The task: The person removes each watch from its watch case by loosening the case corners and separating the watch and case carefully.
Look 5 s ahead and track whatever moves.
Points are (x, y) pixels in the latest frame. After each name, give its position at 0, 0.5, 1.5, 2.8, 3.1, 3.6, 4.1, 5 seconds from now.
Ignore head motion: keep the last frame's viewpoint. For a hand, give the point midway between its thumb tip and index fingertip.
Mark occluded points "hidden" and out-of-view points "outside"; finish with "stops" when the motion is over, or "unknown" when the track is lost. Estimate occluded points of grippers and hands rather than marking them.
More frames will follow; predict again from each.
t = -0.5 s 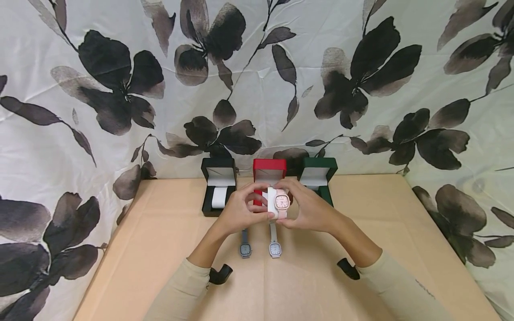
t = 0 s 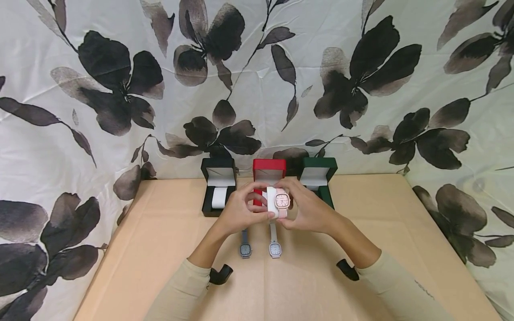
left hand: (278, 201) (277, 201) (278, 205) (273, 203) (272, 200) (271, 198) (271, 199) (266, 197)

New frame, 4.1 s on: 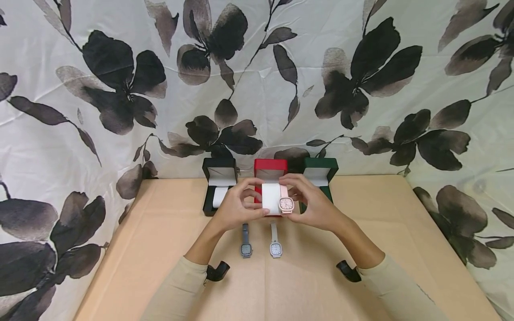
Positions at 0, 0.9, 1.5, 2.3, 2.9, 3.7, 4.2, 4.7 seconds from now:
pink wristwatch: (286, 202) (289, 201) (296, 212) (297, 229) (295, 238) (296, 241) (299, 243) (299, 248)
white watch cushion: (271, 199) (266, 197) (262, 196) stops
left hand: (272, 198) (267, 196) (262, 195) stops
right hand: (287, 200) (292, 198) (298, 209) (299, 228) (298, 239) (299, 242) (301, 242) (300, 248)

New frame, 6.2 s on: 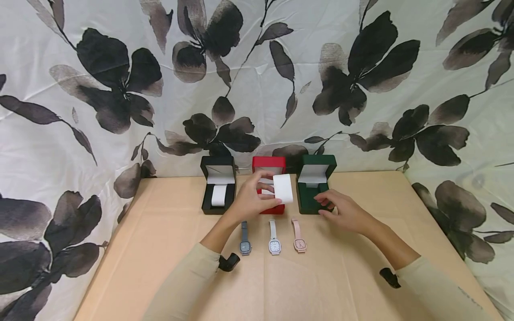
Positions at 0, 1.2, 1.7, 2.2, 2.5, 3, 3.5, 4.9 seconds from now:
white watch cushion: (283, 189) (308, 190) (313, 188) (317, 190) (317, 193) stops
left hand: (285, 187) (311, 187) (317, 185) (321, 189) (321, 191) stops
right hand: (324, 207) (336, 191) stops

